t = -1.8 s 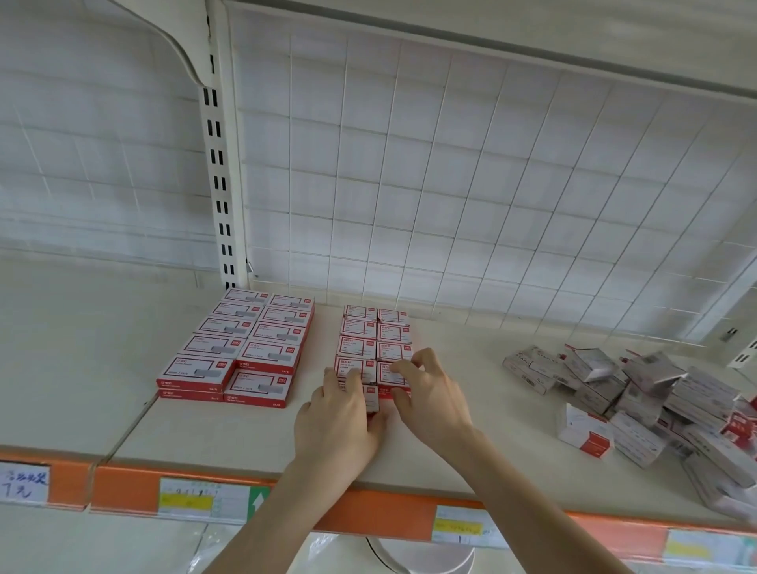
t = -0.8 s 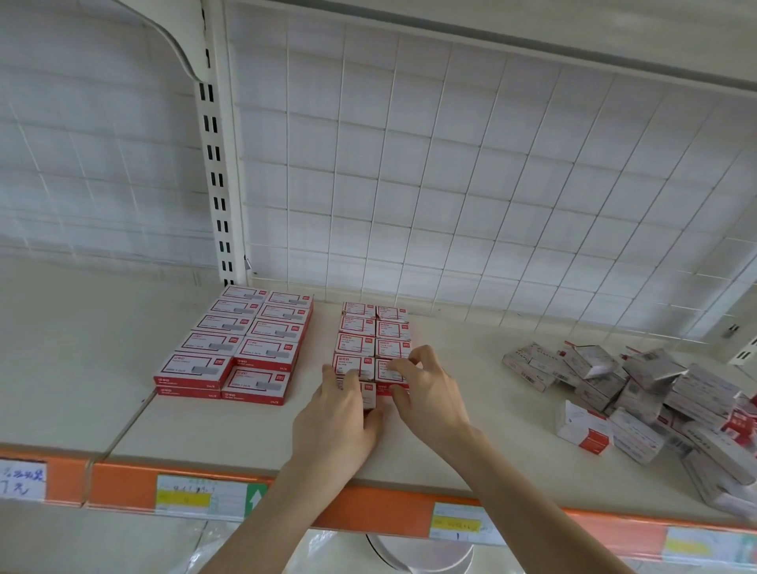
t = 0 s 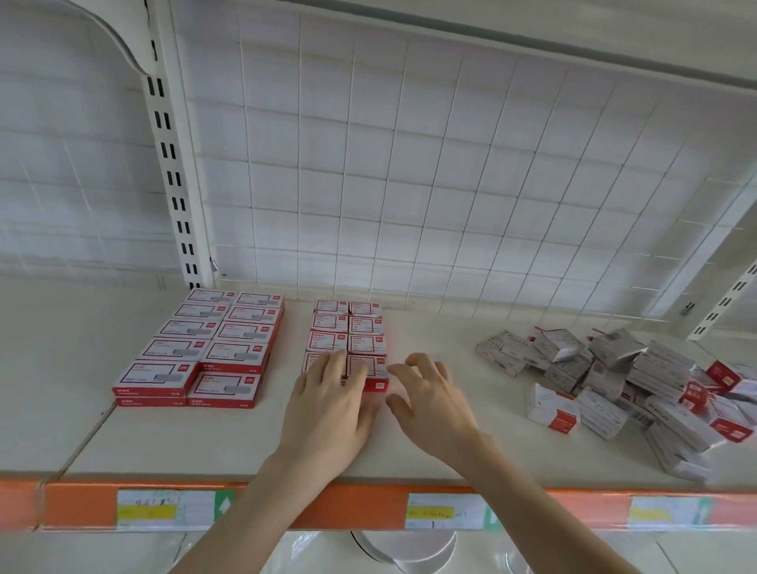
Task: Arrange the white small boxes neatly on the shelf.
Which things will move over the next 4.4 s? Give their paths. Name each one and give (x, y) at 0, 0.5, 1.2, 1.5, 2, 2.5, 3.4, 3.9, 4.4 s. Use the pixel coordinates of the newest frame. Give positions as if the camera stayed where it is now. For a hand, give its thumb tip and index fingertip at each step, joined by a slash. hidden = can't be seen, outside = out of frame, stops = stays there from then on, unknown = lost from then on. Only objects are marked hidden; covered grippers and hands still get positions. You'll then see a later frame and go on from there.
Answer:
small red-and-white paper clip box: (727, 418) (727, 418) (727, 418) (727, 418) (720, 416) (735, 428) outside outside outside
small red-and-white paper clip box: (694, 396) (694, 396) (694, 396) (694, 396) hidden hidden hidden (750, 449) (756, 418)
left hand: (364, 429)/(354, 385) (447, 447)/(441, 413) (633, 413)/(616, 400) (707, 415)/(674, 397) (724, 409)/(695, 375) (722, 398)/(688, 369) (739, 433)/(749, 415) outside/(733, 415) outside/(754, 380)
right hand: (387, 386)/(385, 355) (478, 419)/(477, 391) (683, 400)/(672, 384) (738, 414)/(727, 397) (707, 420)/(704, 381) (730, 438)/(716, 398) outside outside (751, 432)/outside

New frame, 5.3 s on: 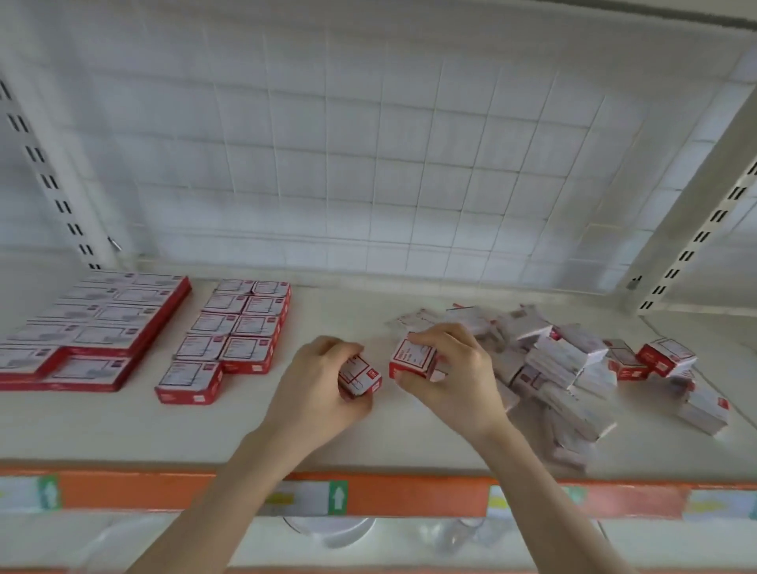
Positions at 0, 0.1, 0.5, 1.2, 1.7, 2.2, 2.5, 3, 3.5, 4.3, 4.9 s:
small red-and-white paper clip box: (413, 359) (377, 366) (322, 381) (305, 375) (305, 375) (305, 375) (305, 375) (314, 383) (323, 389) stops
small red-and-white paper clip box: (360, 376) (328, 383) (273, 400) (247, 395) (236, 397) (237, 386) stops
left hand: (368, 397)/(359, 352) (336, 397)/(332, 344) (298, 407)/(281, 362) (225, 428)/(223, 389) (193, 431)/(193, 388) (196, 434)/(193, 386) (196, 435)/(190, 388) (202, 430)/(198, 391) (272, 444)/(274, 404) (433, 430)/(438, 396) (612, 430)/(606, 399)
right hand: (397, 375)/(405, 341) (359, 382)/(368, 348) (307, 391)/(322, 355) (230, 403)/(250, 395) (234, 419)/(230, 393) (249, 388)/(250, 361) (249, 391)/(248, 371) (259, 388)/(268, 366) (309, 402)/(329, 362) (480, 412)/(481, 384) (664, 410)/(668, 382)

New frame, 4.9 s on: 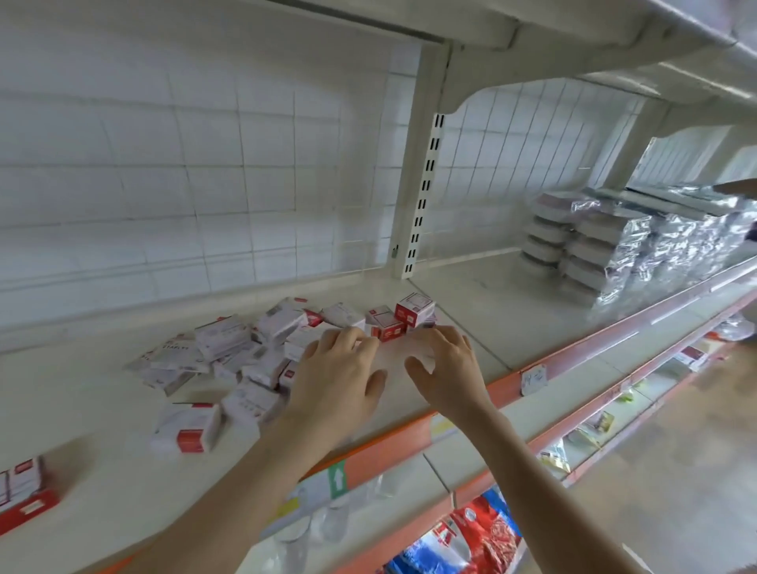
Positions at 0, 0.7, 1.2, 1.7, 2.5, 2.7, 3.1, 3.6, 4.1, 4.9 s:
small red-and-white paper clip box: (20, 494) (20, 494) (20, 494) (20, 494) (114, 445) (122, 449) (106, 429) outside outside outside
small red-and-white paper clip box: (415, 310) (410, 311) (391, 315) (289, 327) (46, 487) (48, 483) outside outside outside outside
left hand: (370, 393)/(362, 365) (393, 330)/(384, 307) (406, 347)/(393, 288) (323, 349)/(278, 299) (47, 480)/(43, 434) (40, 485)/(33, 453) (4, 469)/outside outside outside outside
right hand: (409, 357)/(410, 331) (411, 319)/(415, 292) (390, 332)/(389, 298) (313, 342)/(305, 308) (65, 478)/(88, 400) (73, 477)/(102, 412) (60, 459)/(82, 399) outside outside outside

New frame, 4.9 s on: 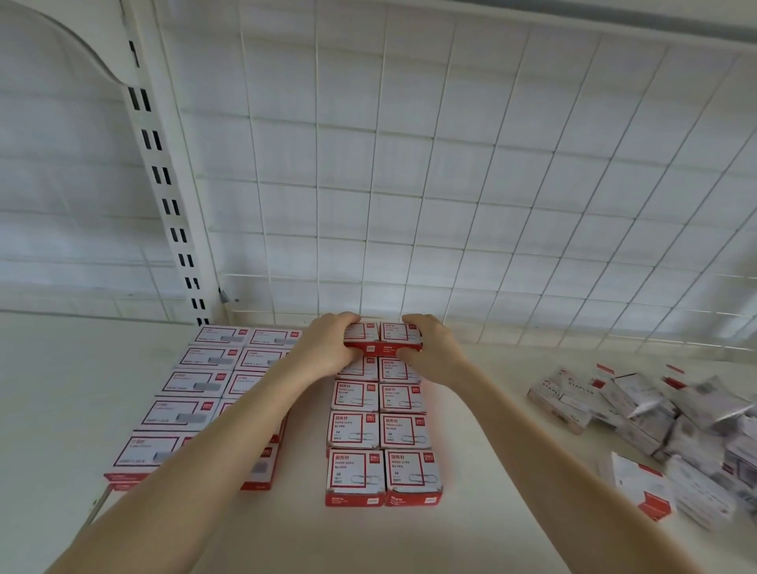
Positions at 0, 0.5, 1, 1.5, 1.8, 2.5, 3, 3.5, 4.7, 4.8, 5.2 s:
left hand: (361, 347)/(365, 320) (362, 345)/(365, 315) (365, 346)/(366, 315) (388, 354)/(372, 302) (419, 402)/(411, 350) (593, 504)/(572, 455) outside/(750, 455) outside outside outside outside
right hand: (398, 347)/(404, 314) (398, 345)/(399, 316) (397, 345)/(397, 316) (405, 350)/(419, 313) (425, 391)/(435, 353) (633, 477)/(636, 431) outside outside outside outside outside

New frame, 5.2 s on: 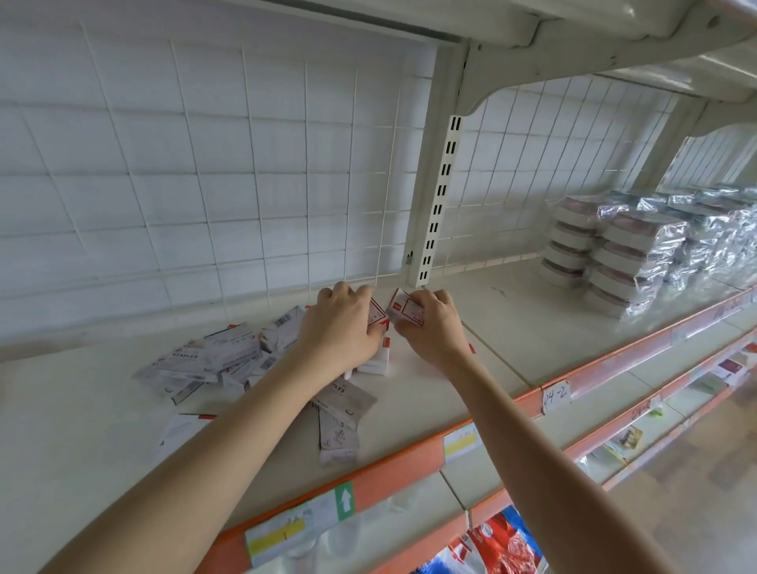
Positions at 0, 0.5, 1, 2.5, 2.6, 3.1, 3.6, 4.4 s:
small red-and-white paper clip box: (375, 315) (228, 376) (60, 460) outside outside outside outside outside
small red-and-white paper clip box: (406, 309) (305, 336) (163, 406) (23, 475) (23, 475) (81, 446) (41, 409) (41, 413)
left hand: (383, 314)/(368, 283) (259, 379)/(220, 325) (81, 433)/(40, 418) (6, 449)/outside (13, 445)/outside outside (80, 435)/(41, 358) (26, 389)/(57, 370)
right hand: (395, 315)/(406, 294) (301, 355)/(300, 318) (155, 428)/(157, 379) (3, 417)/(16, 383) outside/(13, 383) (70, 455)/(86, 399) (31, 412)/(45, 396) (26, 447)/(30, 382)

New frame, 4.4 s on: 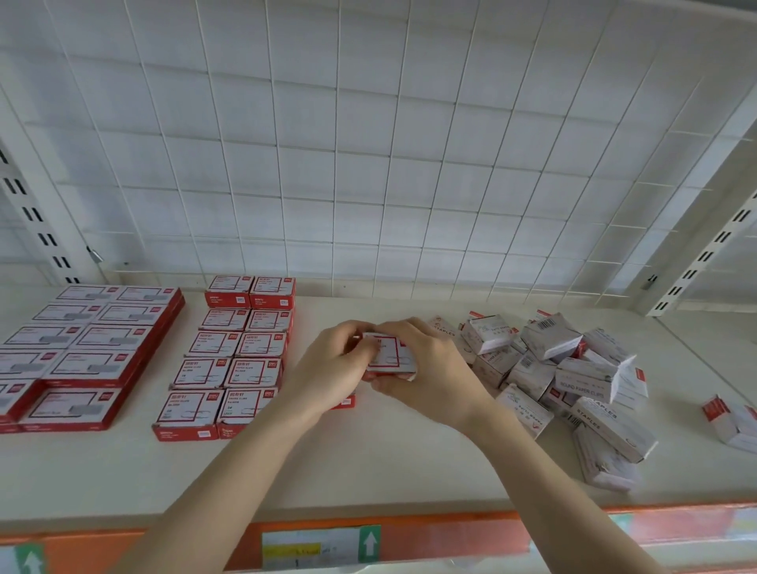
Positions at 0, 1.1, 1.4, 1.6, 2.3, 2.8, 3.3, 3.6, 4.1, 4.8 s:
small red-and-white paper clip box: (341, 398) (350, 396) (299, 361) (243, 329) (220, 310) (217, 308) (220, 308) stops
small red-and-white paper clip box: (389, 355) (384, 383) (349, 345) (309, 329) (264, 325) (264, 315) (265, 310) stops
left hand: (373, 332)/(388, 322) (349, 395)/(348, 356) (318, 366)/(318, 317) (262, 335)/(261, 284) (221, 312)/(232, 271) (220, 311)/(220, 268) (227, 307)/(218, 287) (222, 312)/(221, 290) (241, 313)/(227, 279) (246, 318)/(235, 288)
right hand: (369, 376)/(371, 326) (377, 394)/(372, 353) (343, 356)/(344, 316) (306, 337)/(309, 296) (266, 330)/(269, 293) (268, 323)/(273, 296) (266, 316)/(274, 291) (269, 318)/(278, 288) (250, 313)/(270, 268) (246, 315)/(270, 275)

